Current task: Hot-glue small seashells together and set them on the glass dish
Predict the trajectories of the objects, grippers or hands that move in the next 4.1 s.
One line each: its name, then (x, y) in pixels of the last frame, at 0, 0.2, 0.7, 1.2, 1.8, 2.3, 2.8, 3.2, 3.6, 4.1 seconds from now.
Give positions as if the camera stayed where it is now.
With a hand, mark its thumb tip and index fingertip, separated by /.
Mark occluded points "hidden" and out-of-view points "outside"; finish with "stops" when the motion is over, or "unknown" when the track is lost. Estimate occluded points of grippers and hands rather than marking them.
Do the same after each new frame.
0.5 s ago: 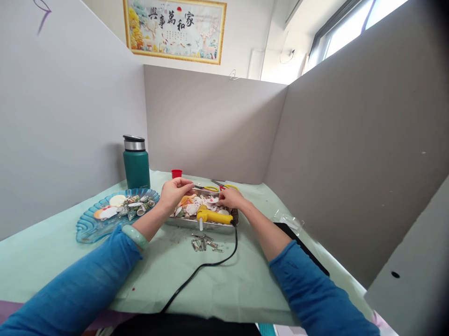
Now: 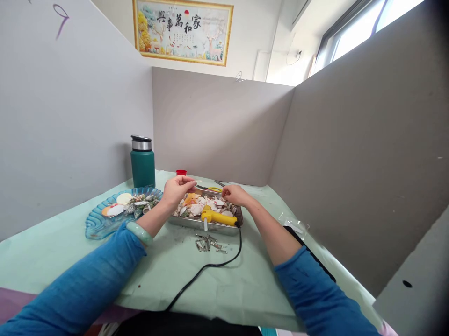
small white seashell: hidden (218, 191) (217, 182) (207, 181) (204, 185) (202, 186) (201, 181) (204, 183) stops
left hand: (198, 182)/(194, 182) (200, 185)/(196, 185) (201, 186)/(196, 185) (201, 185)/(197, 185) (202, 185)/(197, 186) (203, 185)/(198, 186) (200, 183)/(197, 182) (202, 185)/(201, 184) (203, 185)/(203, 187) (202, 184)/(201, 188)
right hand: (227, 198)/(222, 198) (223, 197)/(216, 194) (220, 180)/(218, 183) (209, 182)/(207, 181) (208, 187)/(207, 186) (207, 188)/(207, 188) (217, 175)/(216, 179) (210, 185)/(208, 186) (211, 185)/(212, 189) (211, 185)/(210, 185)

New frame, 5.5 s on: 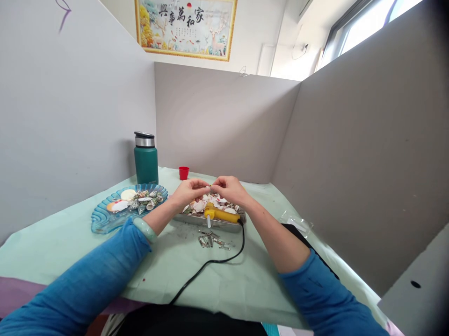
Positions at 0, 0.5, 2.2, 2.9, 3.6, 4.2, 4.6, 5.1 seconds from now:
yellow hot glue gun: (220, 215) (220, 215) (220, 215) (215, 212) (234, 189) (233, 191) stops
left hand: (211, 190)/(209, 189) (210, 186)/(210, 183) (155, 182)/(157, 180) (188, 200)/(192, 201) (195, 213)/(194, 213) (197, 213)/(196, 215) (199, 212)/(201, 214) (192, 215)/(192, 213)
right hand: (213, 188)/(214, 191) (214, 187)/(215, 190) (220, 184)/(223, 189) (219, 217)/(221, 216) (229, 196)/(234, 201) (228, 198)/(231, 202) stops

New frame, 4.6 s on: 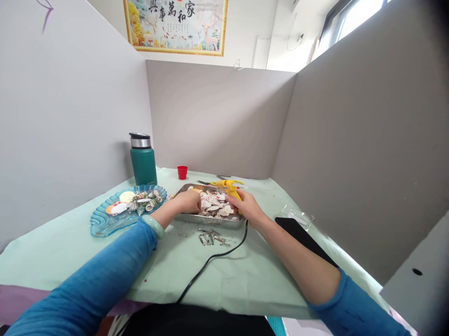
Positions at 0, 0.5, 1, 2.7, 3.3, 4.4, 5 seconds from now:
yellow hot glue gun: (231, 189) (231, 190) (226, 199) (221, 211) stops
small dark seashell: hidden hidden (199, 189) (190, 177) stops
left hand: (199, 211)/(201, 212) (191, 214)/(192, 212) (200, 191)/(203, 188) (192, 175)/(190, 180) stops
right hand: (226, 196)/(229, 200) (226, 196)/(229, 199) (227, 207)/(228, 201) (195, 211)/(195, 207) (200, 212)/(200, 210) (202, 207)/(202, 206) (207, 196)/(199, 198)

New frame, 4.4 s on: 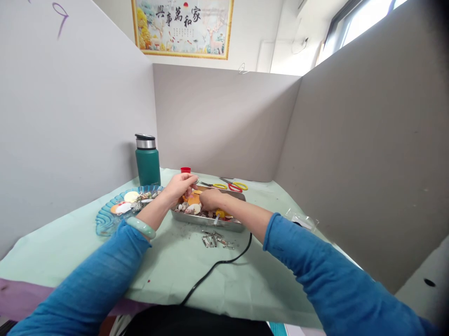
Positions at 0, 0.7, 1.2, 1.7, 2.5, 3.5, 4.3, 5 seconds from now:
right hand: (205, 209)/(205, 208) (211, 198)/(203, 199) (202, 206)/(202, 204) (208, 192)/(206, 191) (205, 198)/(202, 197) (196, 215)/(192, 215) (194, 212)/(193, 212) (197, 207)/(194, 207)

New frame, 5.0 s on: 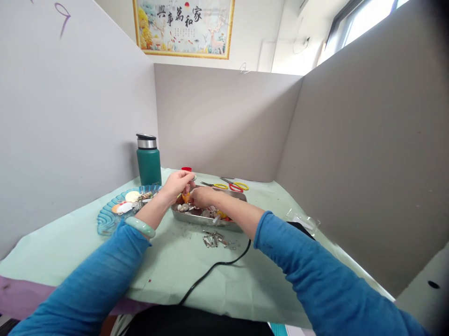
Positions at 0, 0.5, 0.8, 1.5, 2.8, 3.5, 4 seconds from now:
yellow hot glue gun: (224, 216) (224, 216) (224, 216) (224, 216) (232, 184) (232, 192) (232, 192)
small dark seashell: (194, 178) (195, 180) (203, 185) (213, 188) (203, 184) (206, 185) (207, 184)
left hand: (197, 176)/(195, 180) (197, 178)/(195, 181) (205, 186)/(203, 187) (214, 190)/(212, 188) (202, 185)/(200, 184) (205, 185)/(204, 185) (205, 186)/(205, 185)
right hand: (197, 207)/(194, 207) (206, 199)/(204, 198) (212, 195)/(209, 196) (216, 189)/(216, 190) (233, 194)/(231, 196) (224, 202)/(226, 208) (224, 202)/(226, 211)

